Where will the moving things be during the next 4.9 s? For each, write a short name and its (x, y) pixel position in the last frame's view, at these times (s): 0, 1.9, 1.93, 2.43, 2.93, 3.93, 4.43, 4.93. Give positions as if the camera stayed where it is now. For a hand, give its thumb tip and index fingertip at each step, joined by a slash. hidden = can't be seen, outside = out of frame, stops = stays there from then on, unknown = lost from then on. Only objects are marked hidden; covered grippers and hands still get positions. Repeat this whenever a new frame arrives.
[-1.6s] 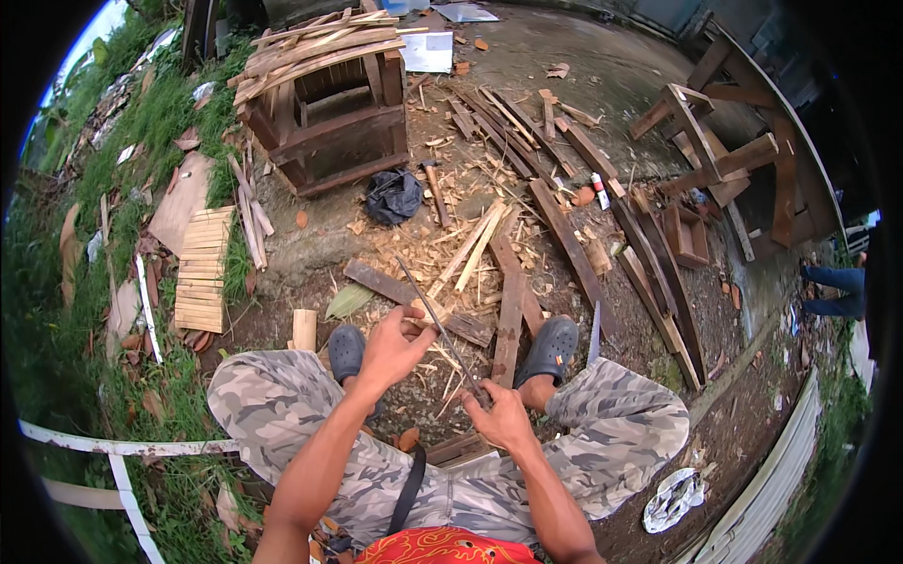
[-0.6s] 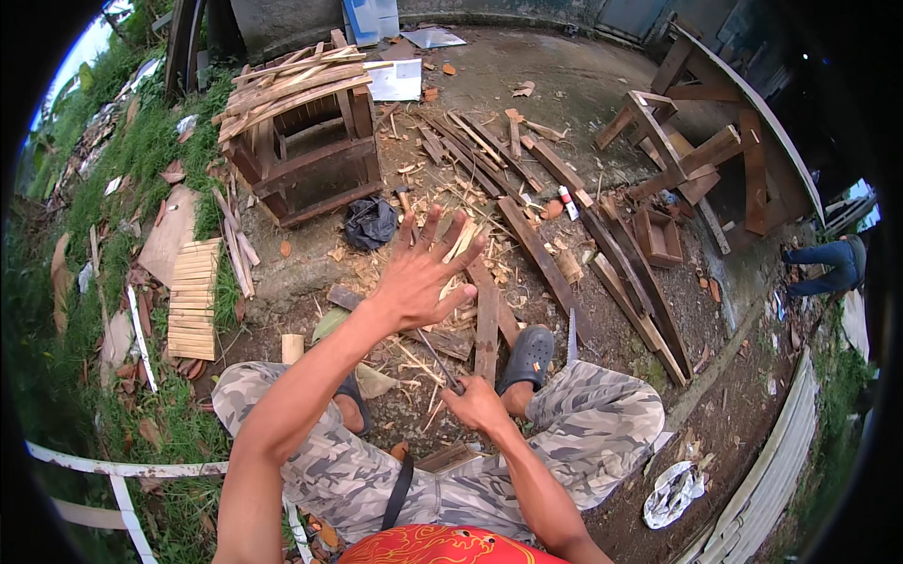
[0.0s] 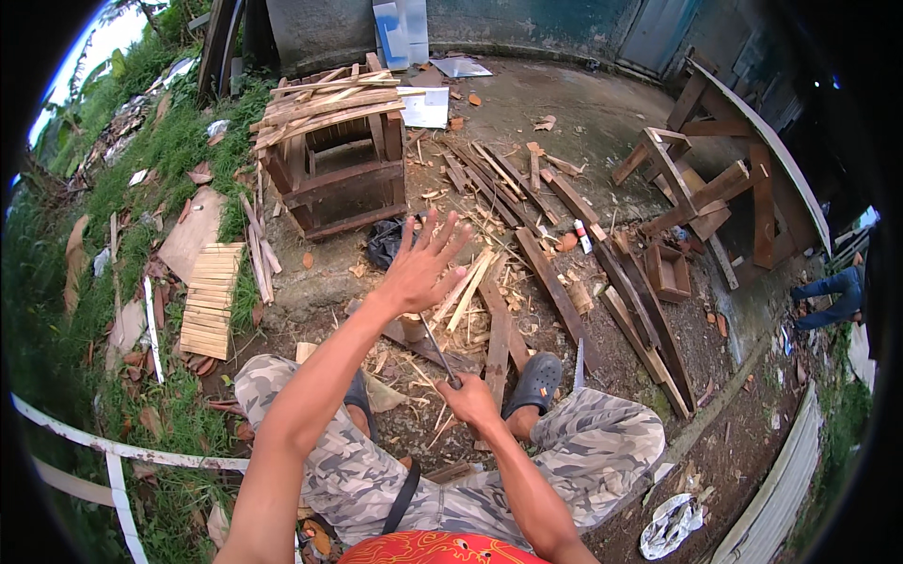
machete with wooden handle: (432, 338) (411, 343) (412, 343) (400, 326) (426, 364) (507, 339) (444, 320) (424, 349)
bamboo piece: hidden (382, 309) (382, 308) (365, 303) (362, 315) (395, 314) (395, 324) (405, 341)
left hand: (457, 273)/(461, 229) (382, 300)/(385, 322) (381, 299)/(385, 321) (362, 291)/(367, 305) (355, 301)/(361, 313) (397, 305)/(396, 310) (404, 325)/(401, 320) (416, 352)/(409, 345)
right hand: (437, 387)/(451, 396) (414, 381)/(422, 391) (414, 382)/(422, 391) (405, 371)/(416, 380) (439, 406)/(442, 410) (517, 373)/(530, 369) (452, 388)/(474, 397) (432, 411)/(446, 416)

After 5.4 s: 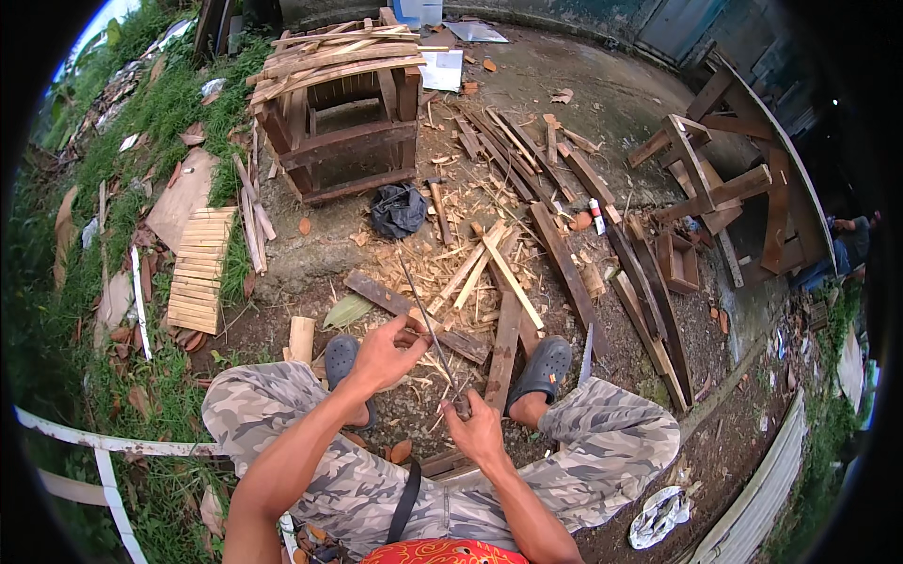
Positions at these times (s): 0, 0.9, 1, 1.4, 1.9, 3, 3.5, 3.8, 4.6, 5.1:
machete with wooden handle: (430, 330) (429, 339) (428, 337) (434, 327) (437, 363) (411, 289) (411, 292) (405, 286) (433, 323) (425, 342)
bamboo piece: (416, 324) (417, 324) (417, 322) (403, 308) hidden (376, 247) (396, 294) (390, 295) (406, 288) (394, 301)
left hand: (427, 340)/(420, 333) (423, 342)/(417, 334) (422, 342)/(417, 335) (402, 296)/(391, 289) (507, 321)/(532, 269) (378, 237)/(373, 203) (398, 296)/(399, 291) (394, 296)/(395, 287) (408, 286)/(409, 277) (396, 289)/(394, 280)
right hand: (446, 402)/(460, 408) (447, 403)/(464, 410) (447, 403)/(463, 411) (446, 397)/(457, 404) (439, 398)/(449, 401) (427, 356)/(437, 359) (410, 358)/(423, 374) (415, 359)/(427, 365) (426, 355)/(439, 359) (435, 380)/(445, 385)

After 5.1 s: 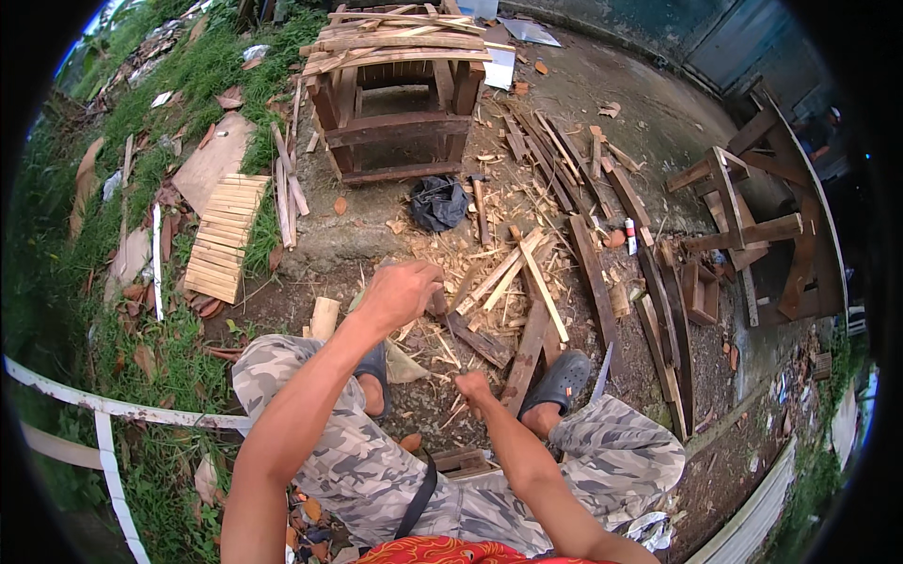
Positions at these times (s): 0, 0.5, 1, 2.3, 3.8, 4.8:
machete with wooden handle: (449, 338) (449, 336) (595, 345) (639, 322) (555, 321) (568, 285)
bamboo piece: (435, 299) (444, 300) (457, 285) hidden hidden hidden
bunch of pale bamboo strips: (504, 272) (504, 272) (504, 272) (511, 265) (497, 280) (420, 140)
left hand: (439, 287)/(437, 277) (441, 288)/(432, 276) (465, 296)/(456, 292) (505, 275)/(500, 260) (473, 331)/(456, 312) (404, 158)/(411, 125)
right hand: (453, 377)/(462, 384) (475, 387)/(483, 394) (617, 390)/(631, 385) (659, 382)/(675, 383) (576, 362)/(590, 355) (597, 338)/(613, 338)

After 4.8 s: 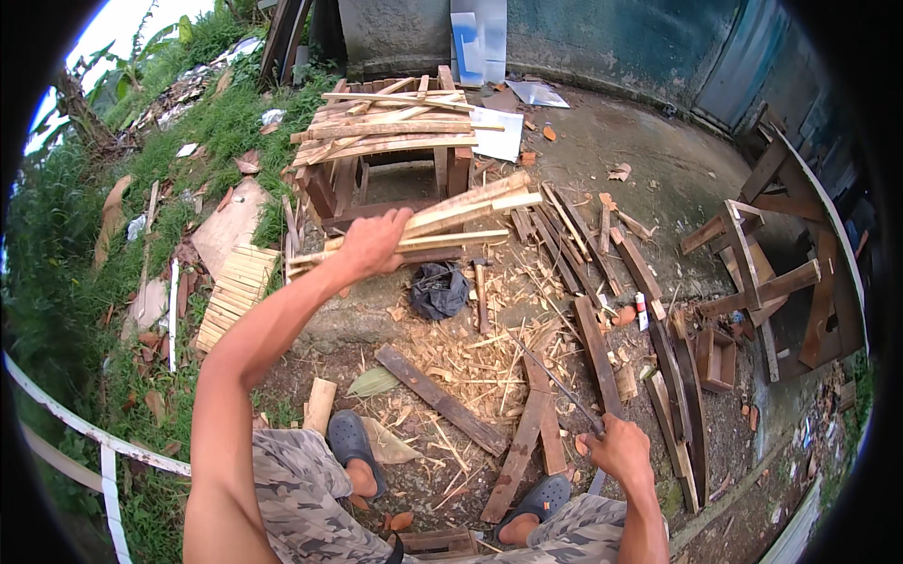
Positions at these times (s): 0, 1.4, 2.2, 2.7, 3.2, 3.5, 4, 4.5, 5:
machete with wooden handle: (559, 385) (537, 426) (547, 363) (553, 345) (536, 358) (502, 323) (457, 291) (475, 299) (492, 291)
bunch of pale bamboo strips: (416, 228) hidden (382, 104) stops
small wooden stool: hidden (437, 548) (433, 481) (452, 473) (455, 472) (446, 467) (415, 460) stops
left hand: (395, 253)/(400, 218) (464, 559)/outside (453, 467)/(426, 466) (465, 467)/(440, 459) (449, 471)/(443, 454) (446, 466)/(429, 449) (404, 286)/(392, 286) (381, 166)/(389, 143) (375, 162)/(376, 152)
right hand: (585, 439)/(605, 437) (571, 467)/(589, 459) (584, 403)/(597, 397) (580, 392)/(604, 378) (591, 420)/(620, 407) (557, 369)/(579, 351) (522, 308)/(522, 305) (529, 319)/(528, 317) (549, 321)/(550, 317)

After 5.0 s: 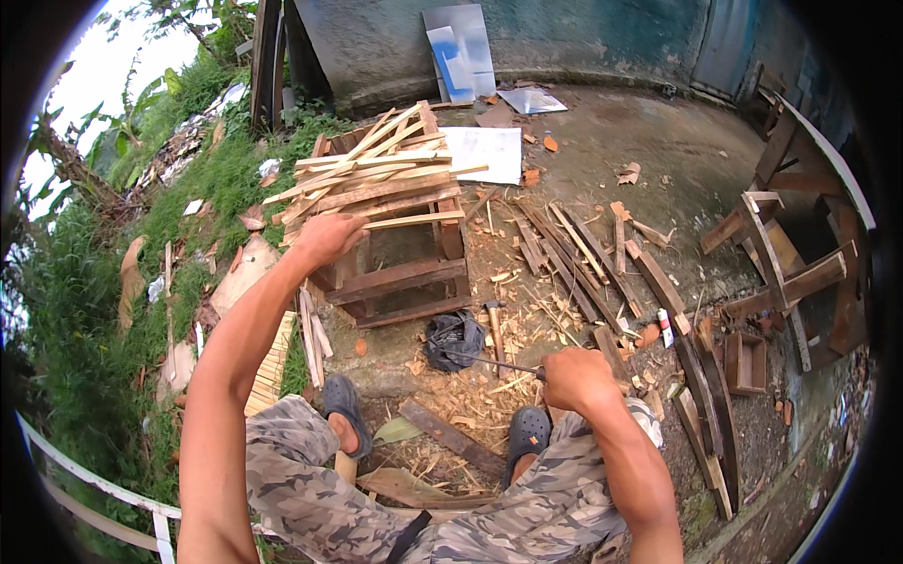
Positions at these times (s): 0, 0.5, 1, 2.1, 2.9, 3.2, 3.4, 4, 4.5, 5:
machete with wooden handle: (497, 362) (538, 351) (601, 263) (689, 298) (714, 306) (722, 313) (713, 308) (674, 328) (549, 368) (490, 401)
long flat bamboo slat: (381, 223) (393, 217) (432, 383) (557, 425) (570, 435) (577, 432) (574, 433) (540, 443) (400, 419) (365, 474)
dark flat wooden plank: (454, 440) (454, 440) (454, 440) (476, 452) (437, 426) (431, 400) (441, 412) stops
left hand: (362, 234)/(362, 221) (391, 217)/(378, 238) (458, 373)/(458, 367) (473, 456)/(483, 442) (428, 438)/(431, 412) (424, 416)/(421, 391) (432, 424)/(432, 402) (433, 423)/(434, 404) (310, 367)/(334, 385) (228, 479)/(278, 501)
right hand: (556, 388)/(558, 380) (585, 385)/(588, 376) (555, 287)/(562, 296) (659, 341)/(669, 342) (675, 367)/(688, 366) (683, 369)/(693, 367) (677, 368)/(688, 365) (641, 364)/(651, 362) (512, 376)/(521, 377) (462, 406)/(462, 407)

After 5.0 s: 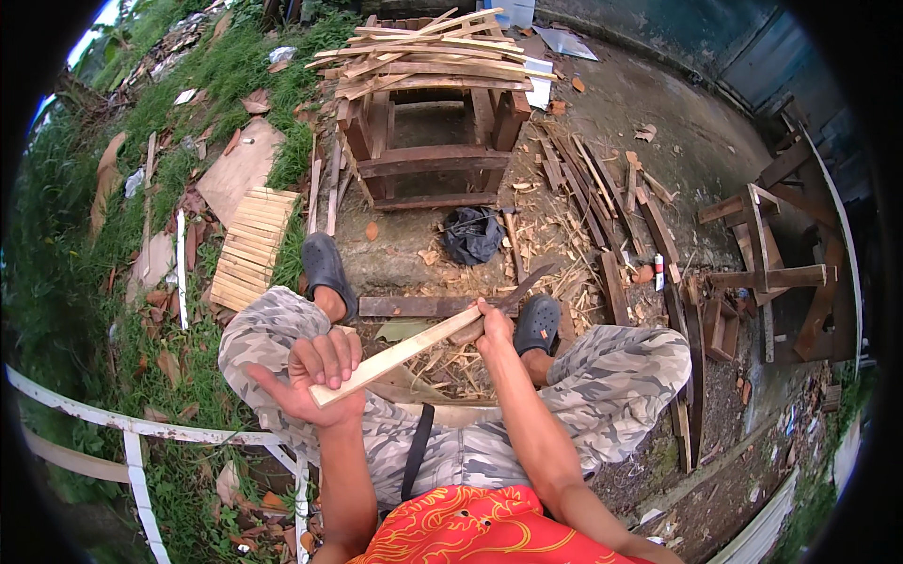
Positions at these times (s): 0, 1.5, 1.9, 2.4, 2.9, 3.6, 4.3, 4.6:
machete with wooden handle: (508, 298) (435, 315) (432, 304) (398, 312) (421, 314) (429, 318) (435, 328) (456, 341)
long flat bamboo slat: (398, 354) (417, 306) (416, 313) (414, 313) (418, 312) (424, 310) stops
left hand: (242, 358)/(311, 383) (366, 299)/(391, 308) (366, 296)/(393, 309) (379, 288)/(390, 313) (388, 287)/(395, 312) (405, 287)/(405, 312) (416, 289)/(414, 313) (421, 290)/(419, 314)
right hand: (479, 299)/(478, 301) (442, 349)/(455, 353) (444, 346)/(455, 350) (428, 351)/(436, 350) (437, 354)/(444, 355) (449, 356)/(455, 355) (464, 368)/(471, 370) (471, 373)/(475, 373)

